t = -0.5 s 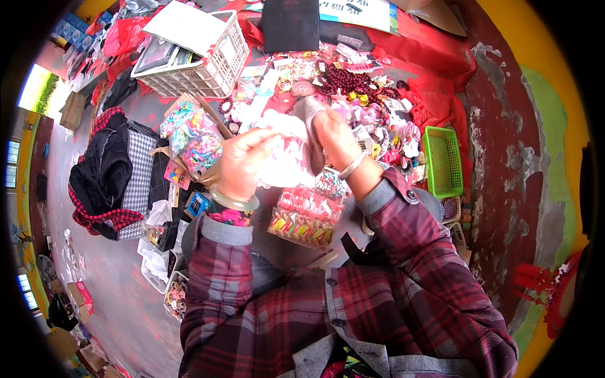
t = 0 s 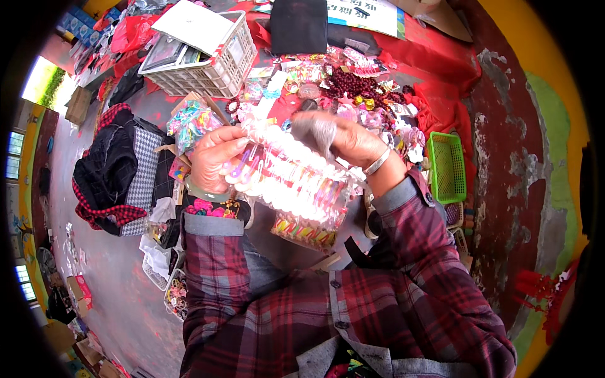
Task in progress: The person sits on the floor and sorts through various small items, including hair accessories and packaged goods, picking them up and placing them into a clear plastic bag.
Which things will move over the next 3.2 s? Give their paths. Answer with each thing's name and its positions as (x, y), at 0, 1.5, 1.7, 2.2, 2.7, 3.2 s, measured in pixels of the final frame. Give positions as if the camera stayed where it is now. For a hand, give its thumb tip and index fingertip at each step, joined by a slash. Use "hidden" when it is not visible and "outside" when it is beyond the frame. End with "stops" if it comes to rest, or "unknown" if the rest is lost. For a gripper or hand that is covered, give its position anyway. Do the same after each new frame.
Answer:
clear pack of pink hair clips: (291, 176) (300, 131) (341, 184) (336, 189) (331, 194) (326, 199)
gray wiping cloth: (317, 130) (337, 148) (317, 161) (278, 164) (306, 176) (323, 154)
left hand: (239, 144)/(246, 136) (295, 142)/(303, 123) (303, 144)/(322, 140) (269, 141)/(276, 118) (297, 164)/(310, 119) (294, 183)/(321, 146)
right hand: (320, 131)/(296, 121) (358, 82)/(338, 70) (336, 107)/(331, 73) (279, 179)/(270, 136) (304, 168)/(289, 107) (327, 139)/(318, 97)

